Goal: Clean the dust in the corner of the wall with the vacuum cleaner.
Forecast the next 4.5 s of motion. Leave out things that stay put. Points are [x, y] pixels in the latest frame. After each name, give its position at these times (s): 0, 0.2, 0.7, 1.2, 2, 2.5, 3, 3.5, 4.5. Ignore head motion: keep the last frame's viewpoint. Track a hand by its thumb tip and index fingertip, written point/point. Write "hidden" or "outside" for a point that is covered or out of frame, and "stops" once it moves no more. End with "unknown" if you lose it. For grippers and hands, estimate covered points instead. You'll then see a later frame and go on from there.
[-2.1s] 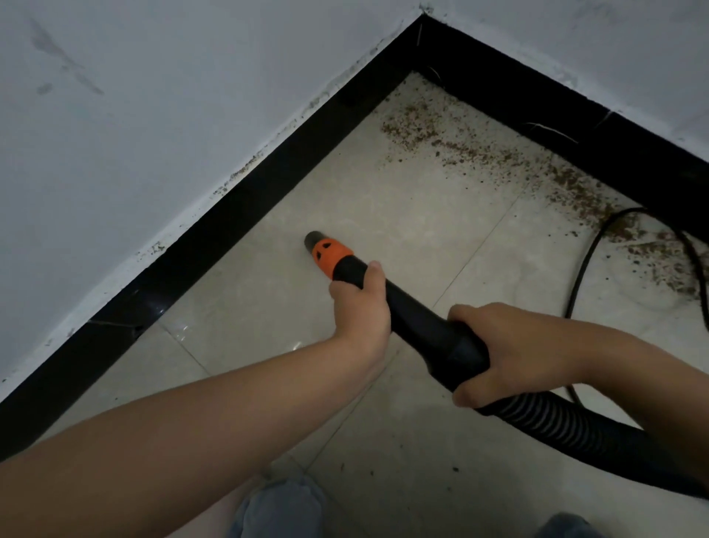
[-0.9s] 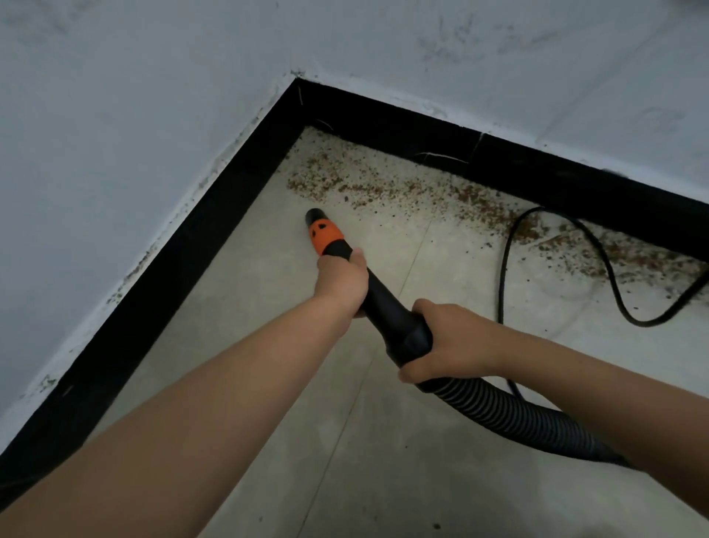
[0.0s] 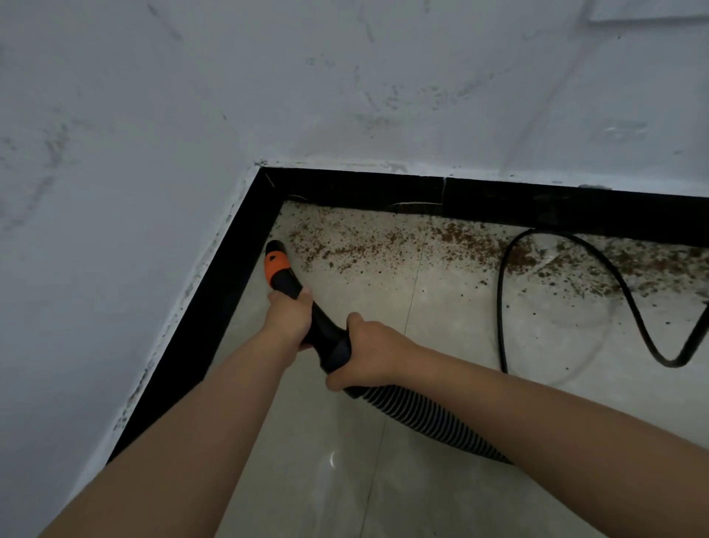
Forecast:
black vacuum hose with orange nozzle: [326, 335] [318, 334] [322, 316] [321, 293] [355, 300] [402, 308] [348, 291] [326, 291] [341, 340]
left hand: [304, 288]/[288, 292] [298, 283]/[284, 288] [299, 271]/[283, 274] [302, 248]/[286, 248] [337, 248]/[318, 244] [379, 252]/[347, 248] [326, 240]/[310, 245] [304, 241]/[294, 250] [312, 282]/[303, 288]
right hand: [322, 383]/[342, 340] [314, 380]/[335, 339] [317, 359]/[336, 323] [314, 333]/[332, 298] [347, 338]/[367, 305] [395, 347]/[413, 314] [341, 327]/[358, 293] [318, 328]/[335, 293] [333, 386]/[351, 349]

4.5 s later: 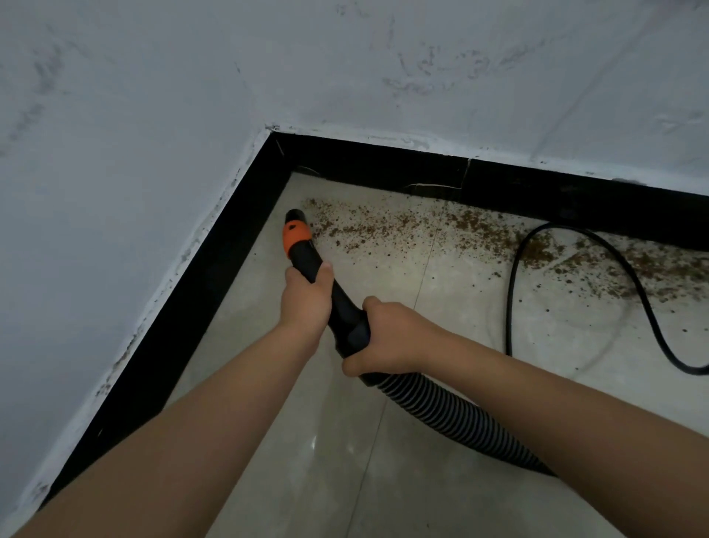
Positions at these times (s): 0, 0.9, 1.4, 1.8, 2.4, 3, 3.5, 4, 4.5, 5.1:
black vacuum hose with orange nozzle: [347, 321] [353, 315] [345, 364] [337, 305] [368, 369] [375, 319] [396, 295] [401, 300] [412, 374] [468, 375]
left hand: [321, 258]/[309, 264] [321, 260]/[286, 254] [302, 307]/[264, 300] [308, 249]/[278, 248] [330, 304]/[285, 288] [346, 256]/[305, 244] [371, 235]/[331, 224] [371, 239]/[326, 236] [370, 302]/[311, 306] [391, 324]/[388, 334]
right hand: [336, 368]/[358, 331] [347, 359]/[359, 321] [345, 414]/[350, 367] [327, 347]/[340, 312] [367, 425]/[375, 379] [368, 365]/[382, 328] [387, 341]/[403, 309] [396, 345]/[406, 312] [416, 437]/[416, 388] [536, 447]/[476, 403]

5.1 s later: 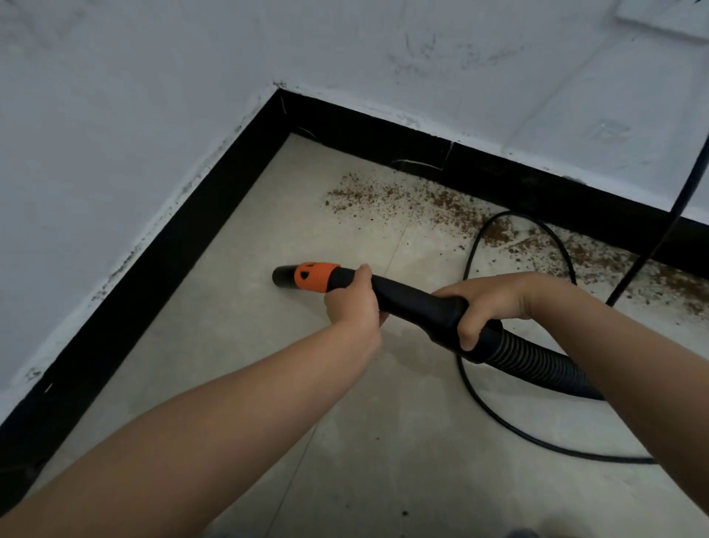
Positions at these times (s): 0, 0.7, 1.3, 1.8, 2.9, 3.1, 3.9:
black vacuum hose with orange nozzle: [427, 311] [324, 314] [383, 301] [371, 306] [390, 296] [395, 299] [408, 254]
left hand: [368, 267]/[364, 280] [277, 253]/[267, 267] [347, 229]/[337, 238] [330, 234]/[322, 243] [355, 219]/[341, 232] [362, 221]/[348, 232] [386, 180]/[371, 191]
right hand: [469, 353]/[429, 332] [324, 358]/[334, 327] [372, 340]/[391, 312] [360, 344]/[379, 315] [374, 329]/[398, 307] [378, 332]/[401, 310] [387, 279]/[414, 263]

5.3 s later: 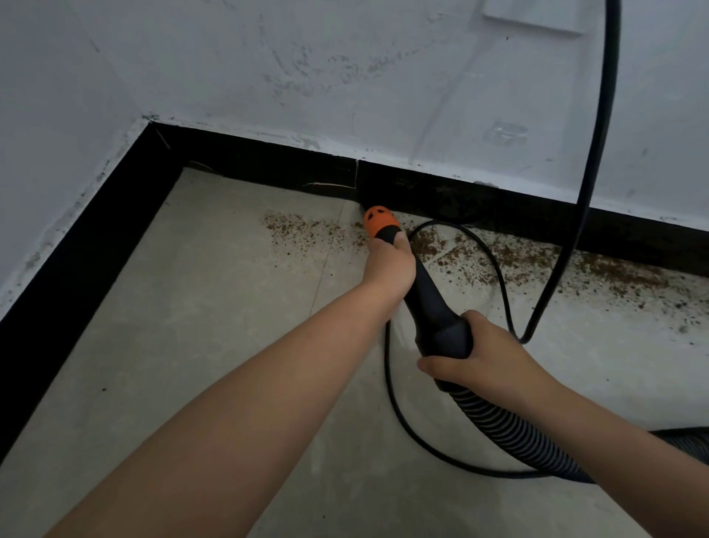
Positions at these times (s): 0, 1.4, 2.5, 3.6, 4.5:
black vacuum hose with orange nozzle: [434, 317] [264, 255] [291, 308] [302, 356] [324, 430]
left hand: [393, 232]/[371, 239] [213, 191]/[210, 205] [227, 245]/[222, 259] [273, 276]/[241, 259] [308, 342]/[269, 312]
right hand: [412, 357]/[440, 332] [249, 288]/[266, 262] [285, 352]/[288, 314] [284, 385]/[314, 351] [303, 477]/[346, 443]

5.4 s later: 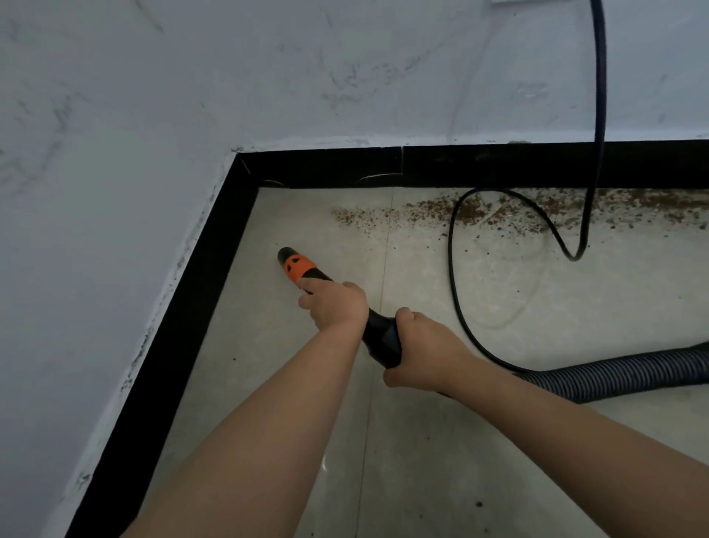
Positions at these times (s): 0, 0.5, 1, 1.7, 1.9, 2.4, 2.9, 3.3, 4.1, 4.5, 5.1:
black vacuum hose with orange nozzle: [380, 335] [361, 323] [377, 356] [472, 346] [501, 340] [445, 318] [410, 292] [402, 293] [427, 309] [421, 291] [470, 328]
left hand: [339, 285]/[295, 279] [319, 280]/[268, 283] [318, 336]/[277, 364] [430, 287]/[395, 290] [461, 276]/[427, 281] [411, 260]/[382, 265] [381, 238]/[355, 239] [375, 240]/[354, 237] [404, 254]/[378, 248] [405, 239]/[381, 233] [438, 264]/[403, 255]
right hand: [383, 373]/[397, 335] [362, 364]/[369, 326] [398, 395]/[382, 361] [486, 409]/[495, 357] [508, 402]/[536, 355] [447, 360]/[468, 323] [408, 329]/[430, 295] [403, 326]/[423, 293] [426, 350]/[449, 316] [423, 330]/[440, 297] [468, 369]/[497, 334]

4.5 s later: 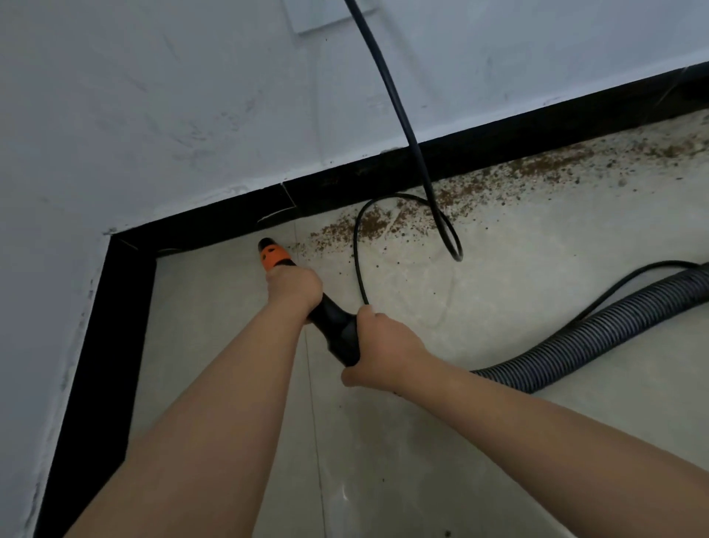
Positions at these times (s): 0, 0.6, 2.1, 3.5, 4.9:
black vacuum hose with orange nozzle: [337, 327] [391, 353] [405, 461] [373, 341] [376, 312]
left hand: [308, 277]/[287, 275] [347, 293]/[315, 292] [342, 377]/[315, 387] [342, 273]/[322, 279] [354, 247]/[336, 252]
right hand: [342, 373]/[353, 330] [393, 403]/[411, 357] [414, 535]/[427, 486] [374, 385]/[394, 344] [369, 355]/[393, 317]

